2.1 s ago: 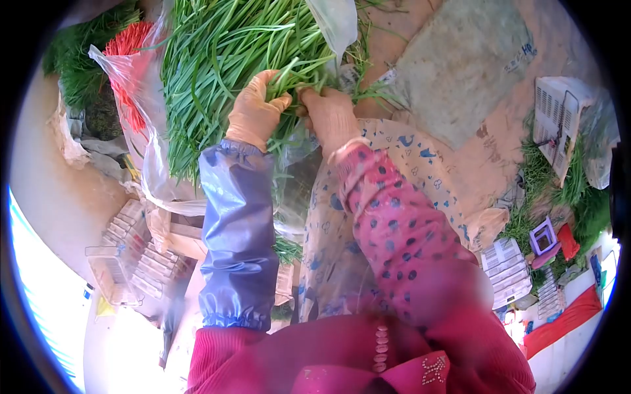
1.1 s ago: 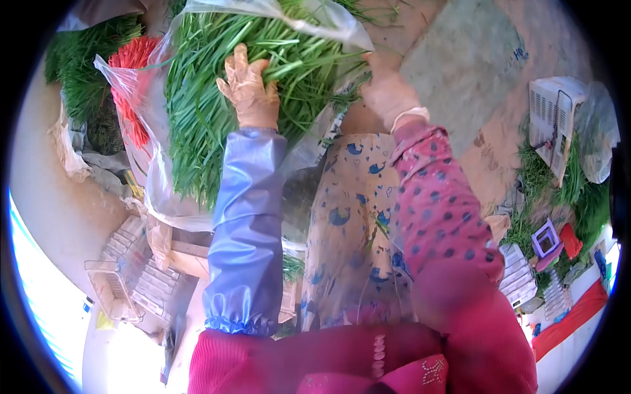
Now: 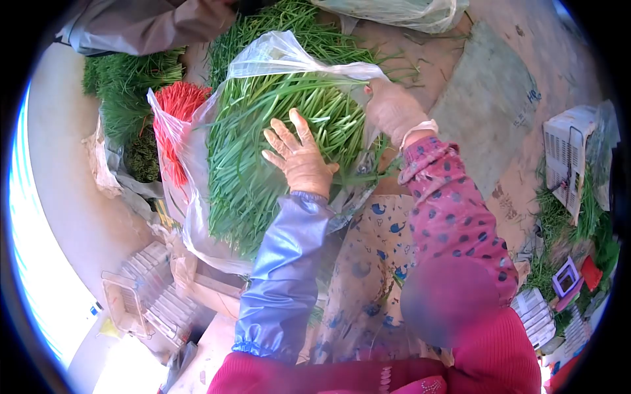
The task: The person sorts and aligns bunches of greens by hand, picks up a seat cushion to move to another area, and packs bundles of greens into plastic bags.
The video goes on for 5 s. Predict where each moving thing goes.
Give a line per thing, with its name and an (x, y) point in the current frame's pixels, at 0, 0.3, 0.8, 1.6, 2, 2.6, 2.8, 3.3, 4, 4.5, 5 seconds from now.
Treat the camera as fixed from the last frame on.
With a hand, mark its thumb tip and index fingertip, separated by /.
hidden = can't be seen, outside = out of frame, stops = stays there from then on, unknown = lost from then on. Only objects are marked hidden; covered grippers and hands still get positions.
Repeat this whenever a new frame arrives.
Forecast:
large bunch of garlic chives: (294, 148) (294, 148) (294, 148) (302, 134) (306, 131) (269, 115) (274, 115) (318, 154) (327, 172) (331, 159) (239, 174)
left hand: (333, 166)/(287, 111) (339, 169)/(293, 117) (278, 91)/(252, 67) (329, 162)/(291, 99) (301, 141)/(280, 92) (238, 106)/(243, 91) (279, 131)/(254, 98) (338, 178)/(318, 127) (377, 163)/(333, 125) (294, 109)/(296, 113) (183, 140)/(195, 131)
right hand: (372, 96)/(372, 95) (364, 81)/(366, 82) (289, 61)/(265, 42) (351, 131)/(347, 128) (361, 124)/(362, 123) (347, 150)/(342, 148) (355, 141)/(353, 142) (369, 119)/(358, 114) (366, 117)/(357, 110) (363, 123)/(355, 112) (260, 149)/(264, 143)

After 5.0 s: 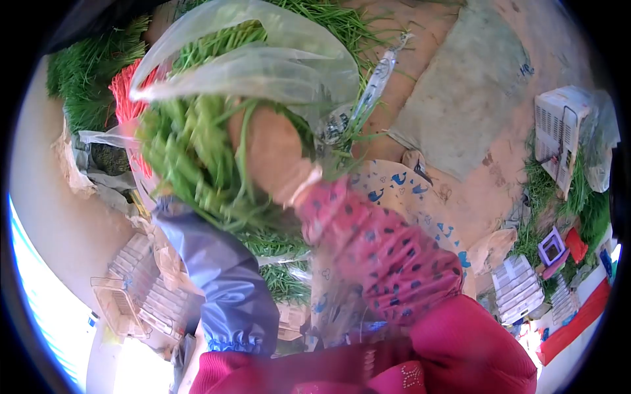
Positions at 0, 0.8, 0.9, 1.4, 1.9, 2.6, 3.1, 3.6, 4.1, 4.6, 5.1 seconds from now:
large bunch of garlic chives: (212, 158) (204, 117) (205, 115) (216, 124) (250, 140) (297, 175) (302, 183) (333, 201) (396, 288) (460, 307) (468, 299)
left hand: (143, 125)/(156, 112) (249, 143)/(161, 135) (247, 141)/(156, 133) (243, 141)/(155, 133) (172, 187)/(126, 168) (347, 204)/(276, 122) (357, 203)/(297, 118) (374, 242)/(351, 168) (445, 321)/(454, 318) (509, 330)/(530, 323) (512, 320)/(528, 310)
right hand: (236, 125)/(239, 116) (249, 84)/(259, 95) (268, 85)/(285, 98) (295, 74)/(298, 58) (314, 44)/(283, 51) (286, 86)/(293, 84) (313, 173)/(315, 163) (354, 213)/(341, 207) (466, 263)/(438, 249) (516, 293)/(495, 278) (518, 294)/(504, 280)

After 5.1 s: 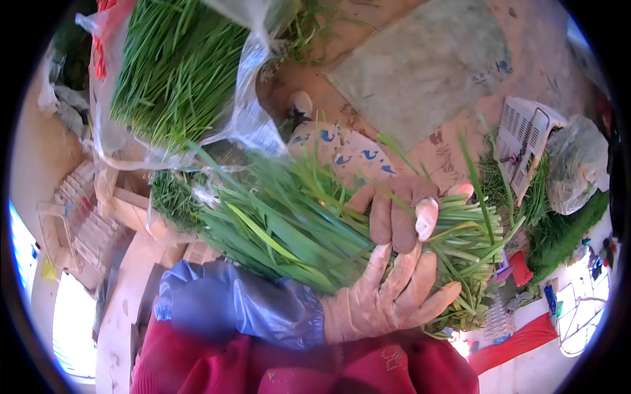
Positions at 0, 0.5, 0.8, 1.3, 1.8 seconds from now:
large bunch of garlic chives: (355, 241) (500, 249) (496, 172) (409, 79) (419, 80)
left hand: (419, 291)/(444, 278) (488, 272)/(507, 252) (494, 197)/(484, 156) (384, 68)/(392, 70) (361, 88)/(367, 91)
right hand: (437, 267)/(417, 240) (537, 233)/(531, 212) (511, 146)/(508, 139) (422, 49)/(424, 46) (447, 84)/(449, 82)

